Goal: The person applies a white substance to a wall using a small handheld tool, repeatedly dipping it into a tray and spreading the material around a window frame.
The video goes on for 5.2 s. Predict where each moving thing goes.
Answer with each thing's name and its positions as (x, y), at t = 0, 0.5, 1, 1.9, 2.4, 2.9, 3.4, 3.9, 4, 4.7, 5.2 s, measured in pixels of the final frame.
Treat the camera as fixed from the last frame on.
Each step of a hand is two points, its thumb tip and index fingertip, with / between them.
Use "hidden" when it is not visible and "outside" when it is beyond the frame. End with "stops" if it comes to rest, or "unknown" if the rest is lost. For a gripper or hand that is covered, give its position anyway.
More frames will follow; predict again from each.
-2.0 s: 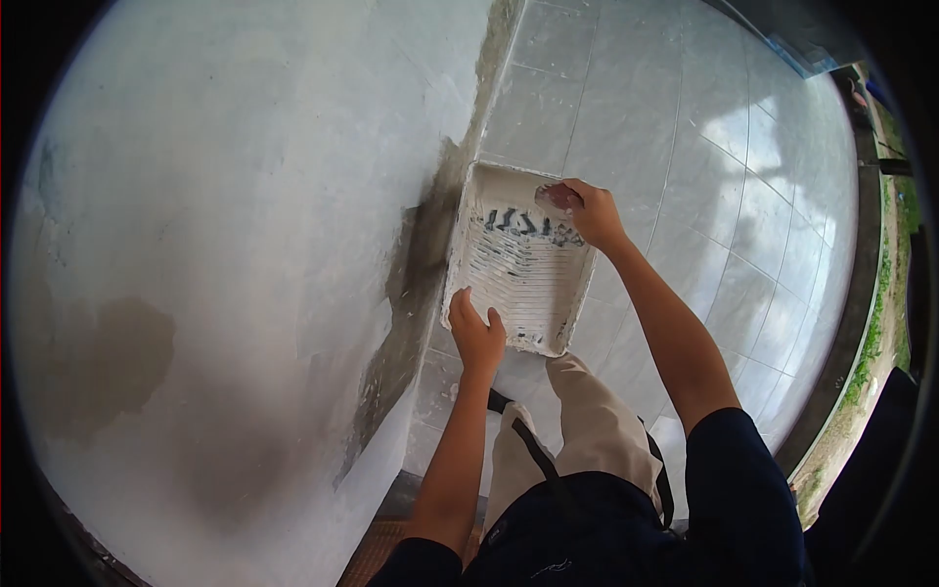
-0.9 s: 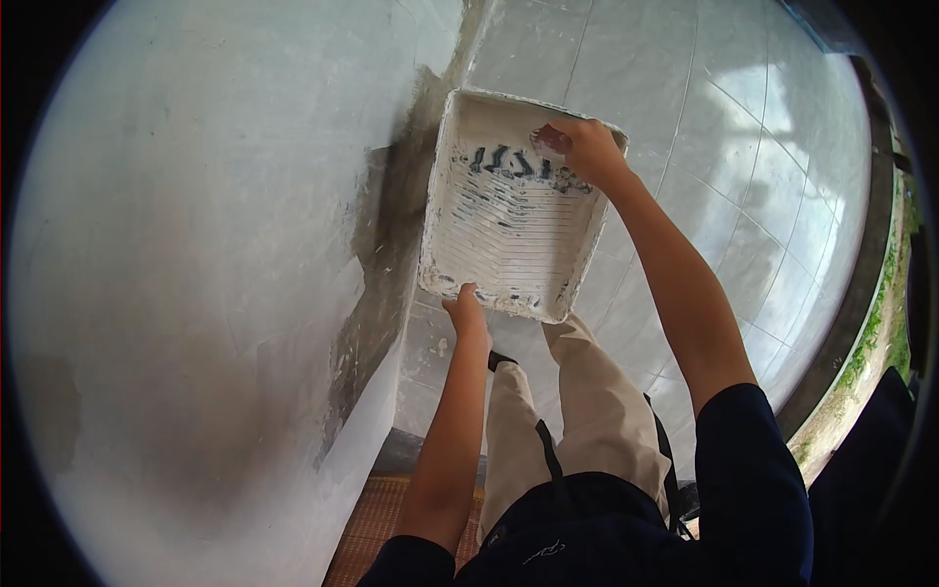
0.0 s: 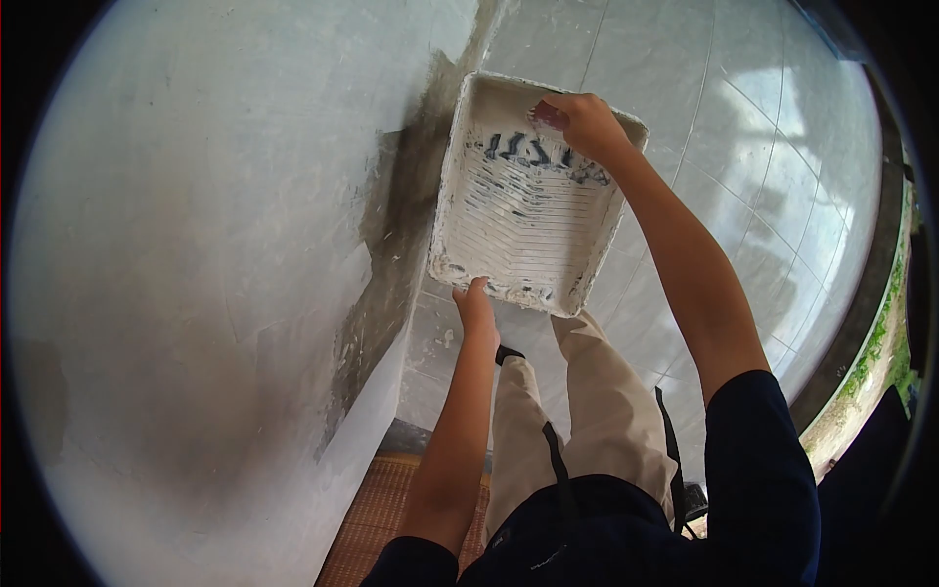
red plastic putty scraper: (547, 116) (547, 131) (532, 114) (549, 149) (533, 208) (522, 240) (432, 279) (246, 449) (228, 474) outside hidden
right hand: (561, 118)/(543, 105) (561, 120)/(547, 101) (547, 117)/(528, 93) (562, 136)/(546, 119) (545, 196)/(533, 178) (537, 232)/(534, 212) (457, 271)/(443, 256) (268, 463)/(234, 430) (252, 491)/(218, 458) outside unknown

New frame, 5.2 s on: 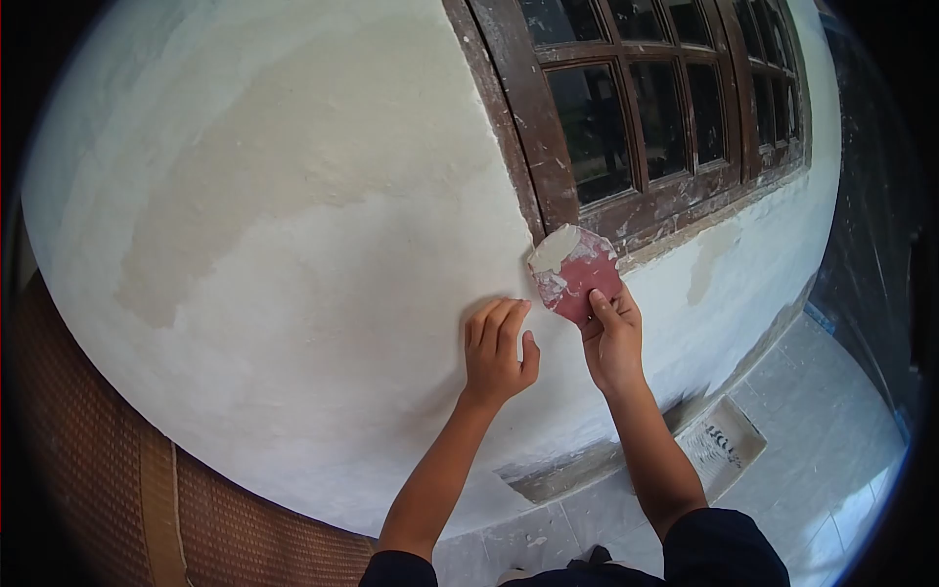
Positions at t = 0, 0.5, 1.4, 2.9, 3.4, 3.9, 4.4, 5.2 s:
red plastic putty scraper: (574, 271) (476, 267) (392, 221) (382, 178) (435, 170) (482, 151) (469, 178) (431, 193)
left hand: (526, 333)/(524, 302) (387, 299)/(377, 260) (310, 225)/(288, 188) (325, 200)/(304, 163) stops
right hand: (595, 291)/(588, 268) (493, 292)/(493, 260) (381, 265)/(377, 225) (419, 165)/(378, 117) (470, 174)/(459, 110) (495, 162)/(507, 101) (510, 180)/(522, 121) (482, 184)/(484, 125)

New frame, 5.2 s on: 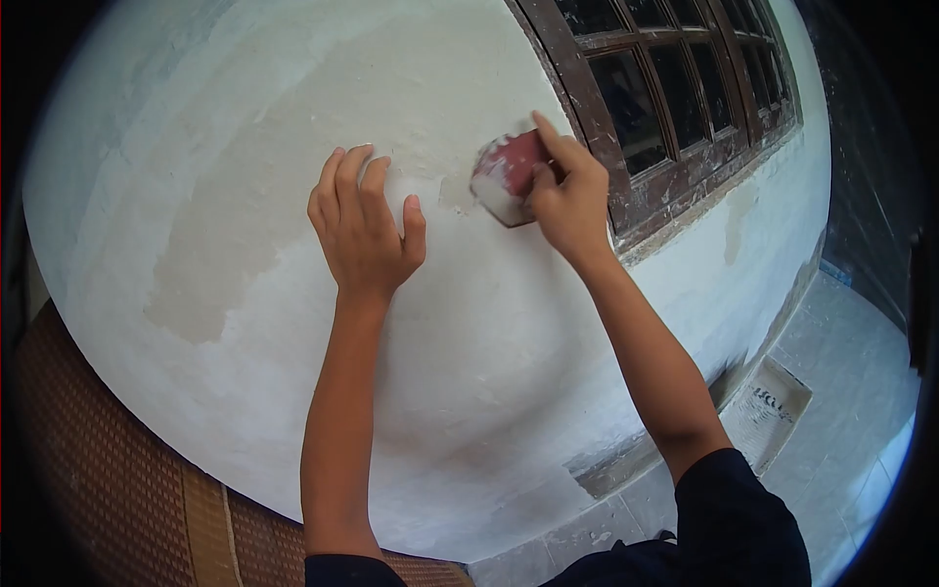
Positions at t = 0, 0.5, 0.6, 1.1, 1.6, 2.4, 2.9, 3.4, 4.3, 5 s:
red plastic putty scraper: (511, 178) (502, 184) (543, 163) (502, 179) (500, 169) (542, 163) (549, 165) (491, 197) (561, 195) (709, 296)
left hand: (408, 195)/(386, 155) (407, 195)/(386, 154) (407, 197)/(384, 156) (411, 198)/(388, 158) (415, 198)/(396, 160) (412, 201)/(393, 164) (413, 201)/(394, 164) (410, 202)/(390, 163) (412, 208)/(401, 171) (667, 311)/(676, 293)
right hand: (559, 164)/(555, 108) (553, 170)/(541, 117) (576, 159)/(578, 110) (547, 164)/(536, 115) (547, 161)/(541, 111) (559, 168)/(561, 116) (567, 166)/(574, 117) (542, 181)/(536, 131) (595, 195)/(601, 146) (727, 295)/(729, 266)

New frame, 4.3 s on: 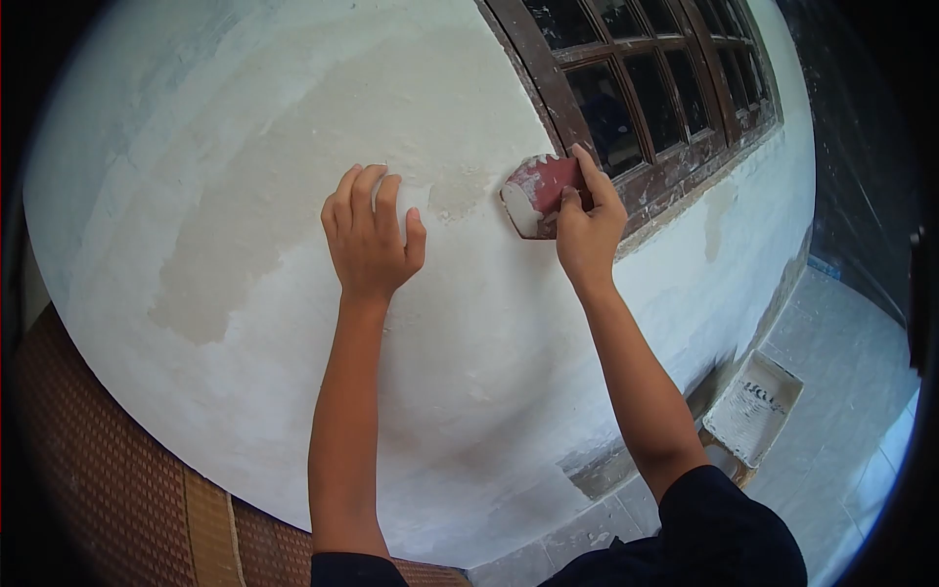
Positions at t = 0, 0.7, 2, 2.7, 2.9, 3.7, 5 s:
red plastic putty scraper: (540, 195) (689, 289) (728, 429) (725, 437) (727, 435) (773, 391) (778, 377)
left hand: (408, 209)/(398, 176) (647, 303)/(655, 286) (693, 436)/(698, 419) (706, 440)/(692, 425) (708, 427)/(688, 427) (717, 430)/(699, 435) (731, 438)/(710, 448)
right hand: (570, 195)/(574, 150) (707, 286)/(707, 260) (736, 423)/(735, 415) (731, 433)/(728, 426) (735, 430)/(734, 423) (781, 386)/(781, 380) (782, 380)/(779, 373)

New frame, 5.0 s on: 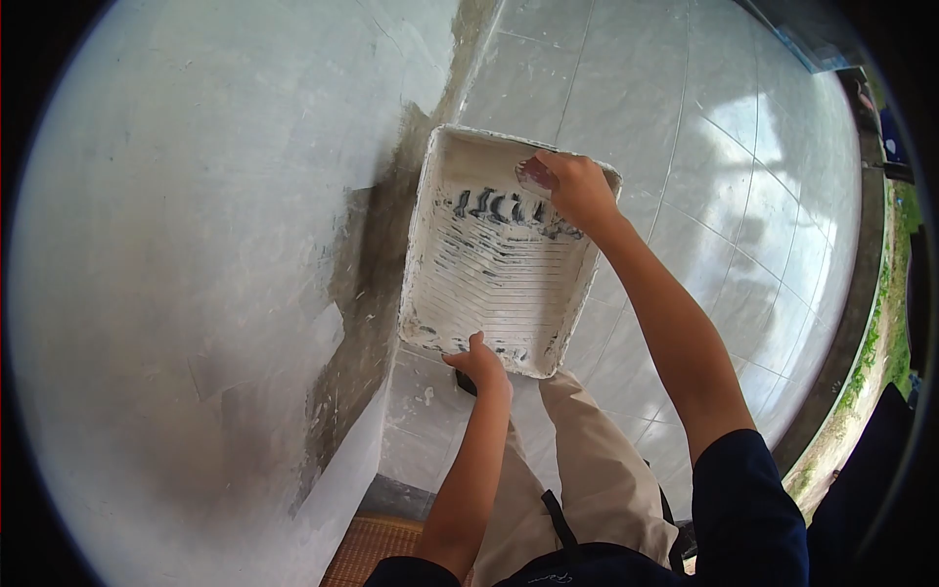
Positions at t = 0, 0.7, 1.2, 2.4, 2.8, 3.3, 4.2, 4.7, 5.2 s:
red plastic putty scraper: (537, 176) (547, 211) (473, 270) outside hidden hidden hidden hidden hidden
left hand: (478, 335)/(451, 349) (468, 344)/(446, 349) (405, 381)/(375, 371) outside unknown
right hand: (551, 179)/(538, 163) (565, 196)/(554, 182) (491, 253)/(475, 244) outside unknown

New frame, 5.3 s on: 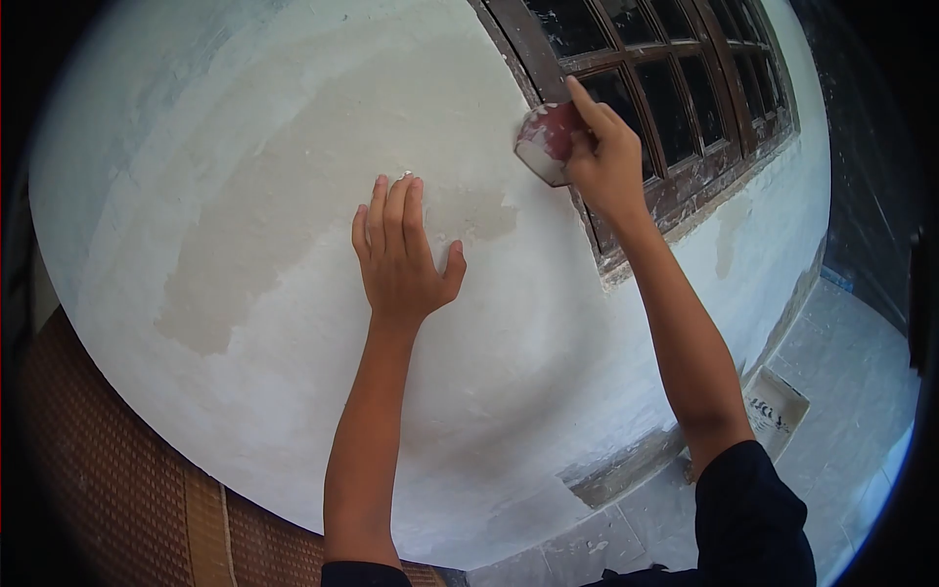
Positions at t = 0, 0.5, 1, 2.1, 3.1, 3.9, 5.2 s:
red plastic putty scraper: (550, 142) (526, 182) (488, 202) (559, 141) (536, 189) (541, 175) (570, 178)
left hand: (452, 239)/(415, 181) (450, 240)/(418, 183) (449, 241)/(418, 185) (446, 244)/(419, 186) (447, 244)/(418, 188) (426, 253)/(412, 191) (473, 253)/(437, 178)
right hand: (565, 152)/(546, 96) (564, 170)/(543, 113) (534, 179)/(506, 127) (569, 159)/(557, 102) (567, 191)/(560, 136) (557, 180)/(560, 129) (585, 186)/(587, 132)

